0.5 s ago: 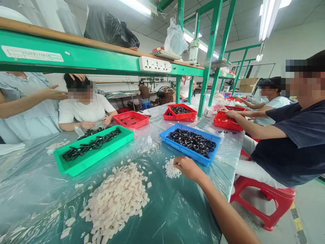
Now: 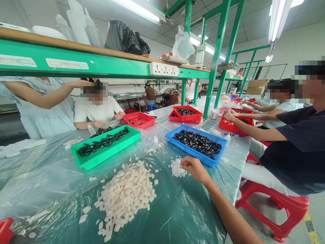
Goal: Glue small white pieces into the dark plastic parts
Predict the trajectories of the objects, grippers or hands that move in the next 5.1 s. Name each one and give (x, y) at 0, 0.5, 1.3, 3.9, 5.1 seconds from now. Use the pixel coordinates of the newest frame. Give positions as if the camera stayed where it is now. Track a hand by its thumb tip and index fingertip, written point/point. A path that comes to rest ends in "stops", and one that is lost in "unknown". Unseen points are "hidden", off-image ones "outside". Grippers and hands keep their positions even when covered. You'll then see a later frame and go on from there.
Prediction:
right hand: (178, 166)/(178, 164) (155, 238)/(154, 242) outside unknown

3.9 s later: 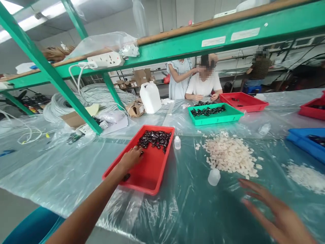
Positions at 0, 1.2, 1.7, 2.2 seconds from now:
small translucent glue bottle: (214, 177) (220, 171) (222, 174) (224, 175)
dark plastic shell: hidden (208, 171) (202, 166) (205, 170)
left hand: (145, 152)/(144, 148) (207, 166)/(210, 170) (203, 169)/(206, 163) (202, 172)/(209, 165)

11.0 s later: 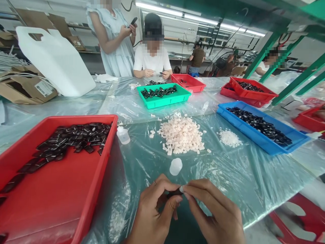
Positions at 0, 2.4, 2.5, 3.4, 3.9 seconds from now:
right hand: (188, 197)/(180, 191) (230, 148)/(230, 148) (229, 150)/(230, 150) (190, 197)/(184, 196) (186, 198)/(180, 193)

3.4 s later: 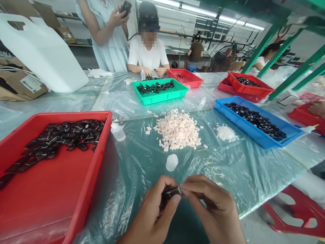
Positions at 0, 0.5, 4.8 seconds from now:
small translucent glue bottle: (172, 163) (172, 163) (180, 145)
right hand: (185, 192)/(179, 192) (180, 193)/(175, 188) (181, 156)/(176, 142)

